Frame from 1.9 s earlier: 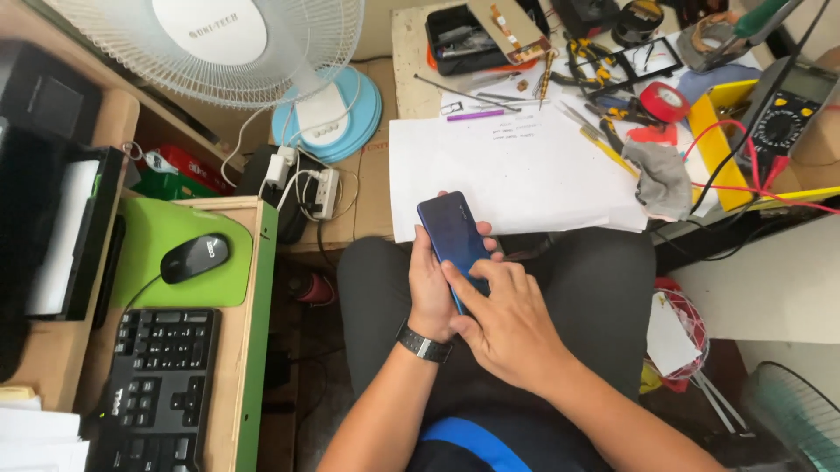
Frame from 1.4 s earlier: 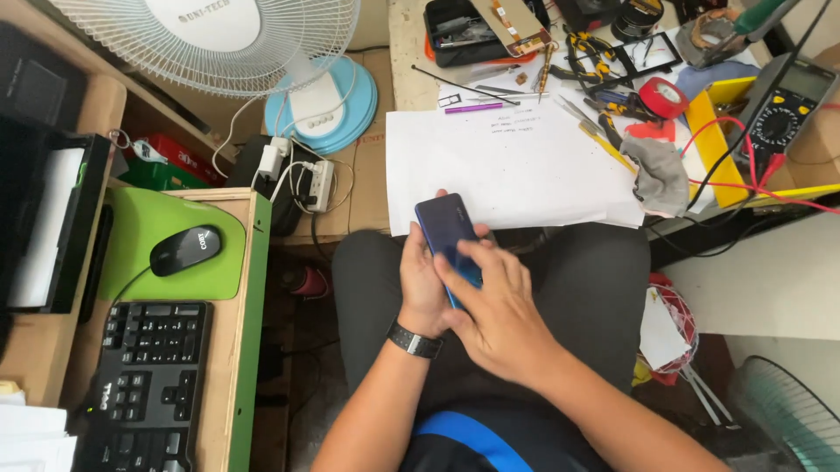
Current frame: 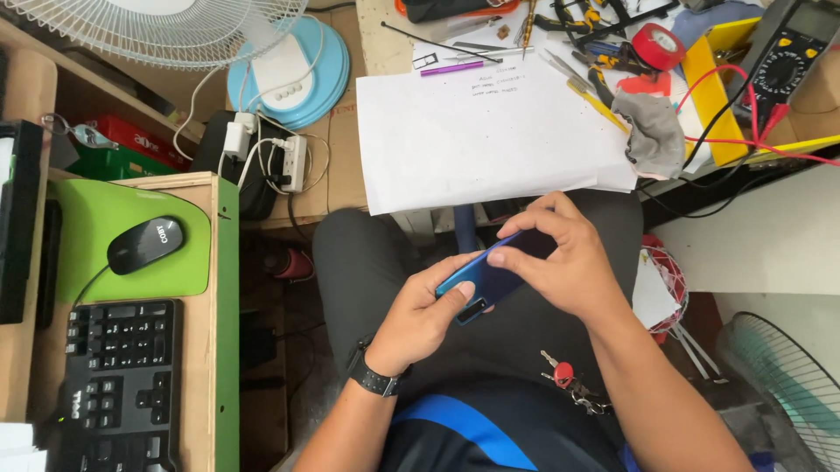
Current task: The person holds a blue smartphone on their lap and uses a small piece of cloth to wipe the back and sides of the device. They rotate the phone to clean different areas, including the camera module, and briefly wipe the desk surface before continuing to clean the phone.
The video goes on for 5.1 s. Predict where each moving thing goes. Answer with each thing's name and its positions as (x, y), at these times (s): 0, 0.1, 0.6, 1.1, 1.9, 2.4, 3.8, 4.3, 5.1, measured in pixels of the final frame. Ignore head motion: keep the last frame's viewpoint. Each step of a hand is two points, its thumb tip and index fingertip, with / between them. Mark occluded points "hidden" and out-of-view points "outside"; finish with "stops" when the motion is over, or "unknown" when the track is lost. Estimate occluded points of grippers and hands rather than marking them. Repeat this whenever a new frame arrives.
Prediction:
blue smartphone: (496, 273) (496, 272) (489, 270) (490, 264) (494, 270) (499, 268) (497, 284) (487, 286) (474, 301)
left hand: (475, 286)/(492, 256) (474, 287)/(491, 258) (465, 282)/(481, 254) (464, 277)/(479, 253) (475, 289)/(492, 256) (469, 286)/(484, 257) (492, 306)/(508, 294) (500, 301)/(511, 290) (474, 280)/(479, 295)
right hand: (491, 256)/(502, 236) (499, 239)/(504, 233) (491, 237)/(495, 233) (468, 264)/(490, 244) (500, 219)/(504, 241) (568, 190)/(536, 204) (507, 200)/(491, 237) (485, 221)/(483, 224) (493, 253)/(487, 237)

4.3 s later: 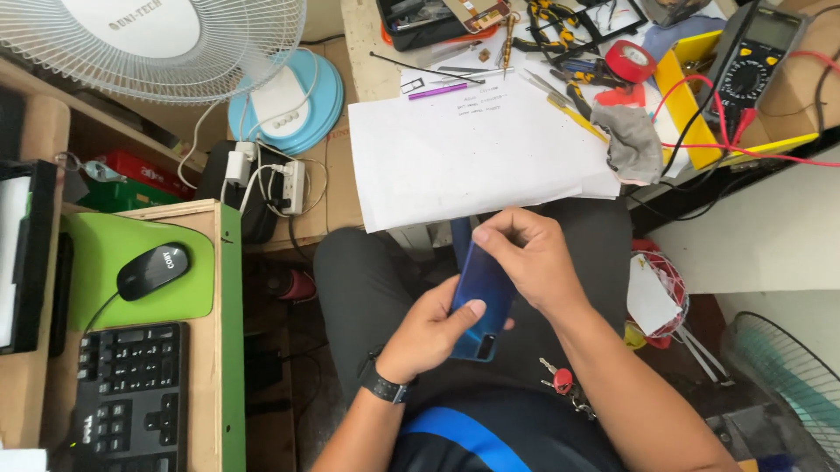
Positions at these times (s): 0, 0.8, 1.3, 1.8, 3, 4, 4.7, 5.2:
blue smartphone: (482, 294) (470, 309) (469, 311) (473, 309) (480, 311) (459, 306) (471, 309) (457, 297)
left hand: (495, 307)/(505, 296) (470, 288)/(476, 303) (466, 294)/(473, 300) (469, 298)/(473, 302) (476, 308)/(475, 316) (454, 295)/(461, 299) (473, 301)/(471, 309) (456, 288)/(456, 295)
right hand: (477, 231)/(476, 234) (486, 261)/(480, 246) (476, 267)/(464, 264) (470, 265)/(471, 272) (464, 252)/(481, 271) (466, 268)/(456, 262) (450, 252)/(476, 270) (451, 256)/(456, 259)

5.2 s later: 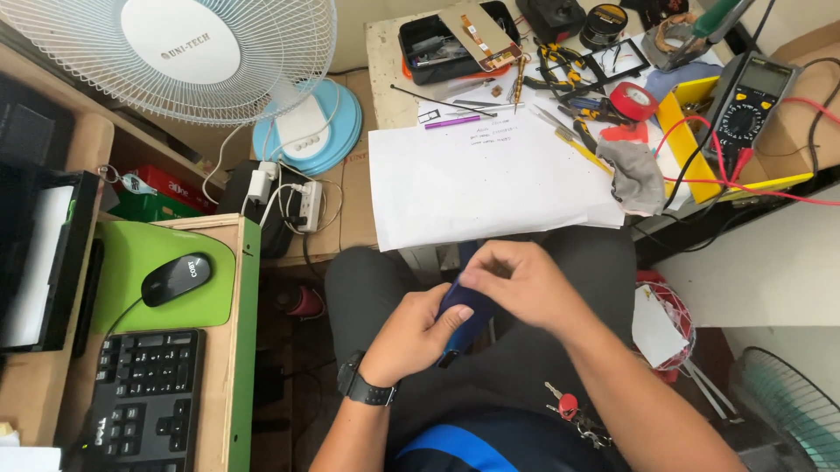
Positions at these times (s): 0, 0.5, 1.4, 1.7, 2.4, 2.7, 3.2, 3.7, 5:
left hand: (464, 306)/(464, 314) (469, 309)/(456, 321) (460, 293)/(461, 307) (455, 284)/(459, 296) (468, 291)/(459, 306) (476, 289)/(474, 298) (467, 287)/(467, 292) (469, 295)/(458, 309) (471, 298)/(464, 307)
right hand: (460, 275)/(465, 278) (459, 276)/(476, 283) (491, 229)/(494, 257) (486, 262)/(470, 248) (467, 254)/(475, 267) (482, 219)/(495, 259) (487, 256)/(476, 253) (523, 216)/(539, 265) (472, 249)/(476, 252)

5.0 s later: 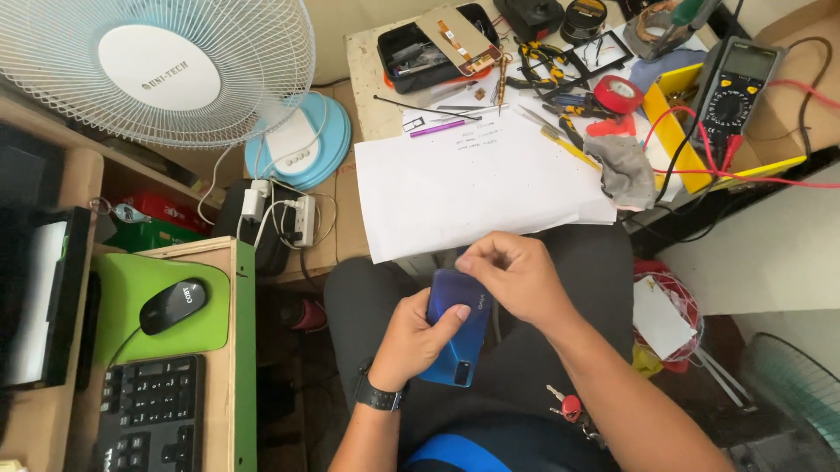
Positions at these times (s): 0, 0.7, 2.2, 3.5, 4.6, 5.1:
blue smartphone: (454, 328) (422, 301) (436, 308) (418, 290) stops
left hand: (462, 309)/(456, 319) (425, 277)/(412, 282) (444, 284)/(432, 288) (426, 264)/(411, 274) (417, 262)/(406, 275) (408, 261)/(399, 272)
right hand: (460, 261)/(465, 263) (445, 311)/(442, 287) (455, 274)/(452, 282) (450, 310)/(438, 274) (484, 261)/(481, 298) (465, 293)/(470, 314)

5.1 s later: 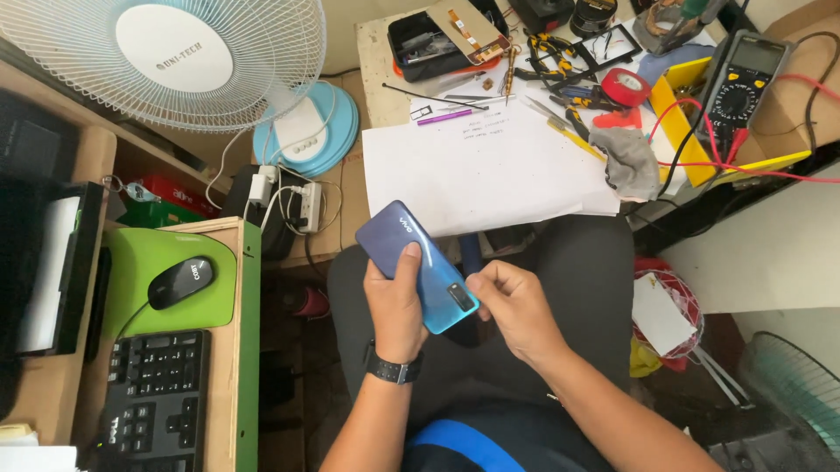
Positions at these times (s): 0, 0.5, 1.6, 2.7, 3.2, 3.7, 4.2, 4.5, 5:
blue smartphone: (417, 267) (407, 264) (418, 263) (433, 264) (440, 259) (410, 256) (410, 260) (432, 266) (441, 274)
left hand: (414, 242)/(405, 252) (405, 238)/(396, 246) (434, 240)/(415, 232) (454, 246)/(439, 234) (463, 239)/(450, 229) (419, 231)/(404, 222) (418, 232)/(398, 226) (438, 242)/(419, 238) (450, 253)/(437, 247)
right hand: (469, 275)/(473, 297) (461, 295)/(457, 276) (443, 321)/(455, 281) (453, 322)/(447, 282) (444, 324)/(457, 281) (503, 260)/(490, 276) (449, 307)/(457, 261) (467, 279)/(477, 262) (469, 267)/(483, 285)

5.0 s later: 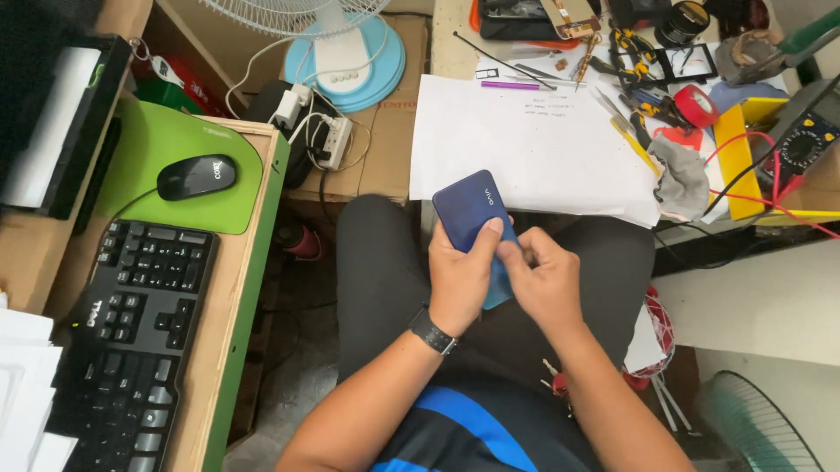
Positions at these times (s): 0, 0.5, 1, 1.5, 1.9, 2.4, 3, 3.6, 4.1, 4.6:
blue smartphone: (479, 240) (476, 242) (454, 241) (461, 234) (472, 203) (483, 188) (485, 193) stops
left hand: (501, 219)/(487, 210) (505, 224)/(487, 213) (474, 220)/(460, 206) (441, 203)/(452, 189) (455, 185)/(460, 168) (474, 173)/(477, 159) (477, 177)/(479, 164) (476, 180)/(471, 163) (483, 190)/(475, 163) (480, 190)/(464, 158)
right hand: (504, 240)/(512, 262) (497, 259)/(507, 266) (487, 294)/(483, 256) (528, 264)/(512, 248) (489, 260)/(520, 200) (490, 251)/(526, 189) (493, 257)/(530, 201) (480, 243)/(524, 195) (475, 241)/(517, 198) (485, 237)/(516, 192)

